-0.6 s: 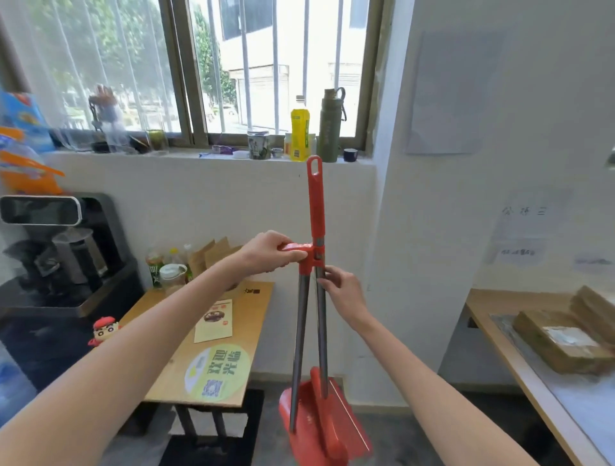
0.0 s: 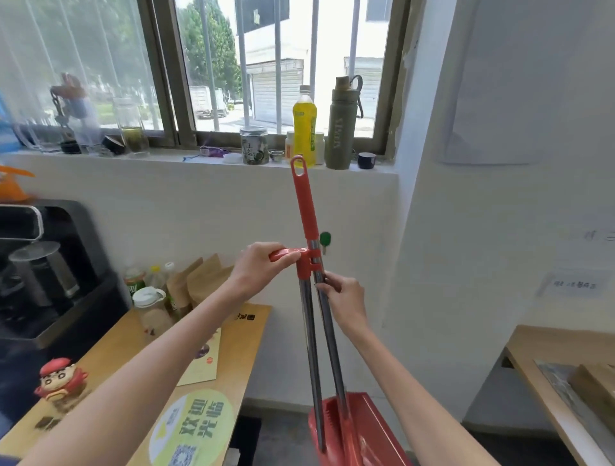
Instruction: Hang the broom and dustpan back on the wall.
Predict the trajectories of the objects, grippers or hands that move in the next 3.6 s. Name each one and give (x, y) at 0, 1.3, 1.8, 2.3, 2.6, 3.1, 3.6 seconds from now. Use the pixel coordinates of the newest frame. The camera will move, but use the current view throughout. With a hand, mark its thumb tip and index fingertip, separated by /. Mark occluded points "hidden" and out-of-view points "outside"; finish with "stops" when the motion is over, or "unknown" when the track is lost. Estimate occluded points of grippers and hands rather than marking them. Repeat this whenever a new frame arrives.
red broom and dustpan set: (322, 336) (304, 296) (308, 300) (312, 297) (314, 297) (314, 303) (315, 305)
left hand: (299, 252)/(287, 267) (312, 257)/(311, 257) (315, 262)/(307, 260) (312, 273)/(301, 275) (315, 280)/(304, 282) (316, 285)/(304, 290) (315, 289)/(304, 293)
right hand: (319, 283)/(313, 270) (312, 282)/(314, 272) (317, 283)/(319, 269) (317, 269)/(316, 268) (321, 260)/(318, 266) (320, 269)/(318, 275) (319, 271)/(317, 277)

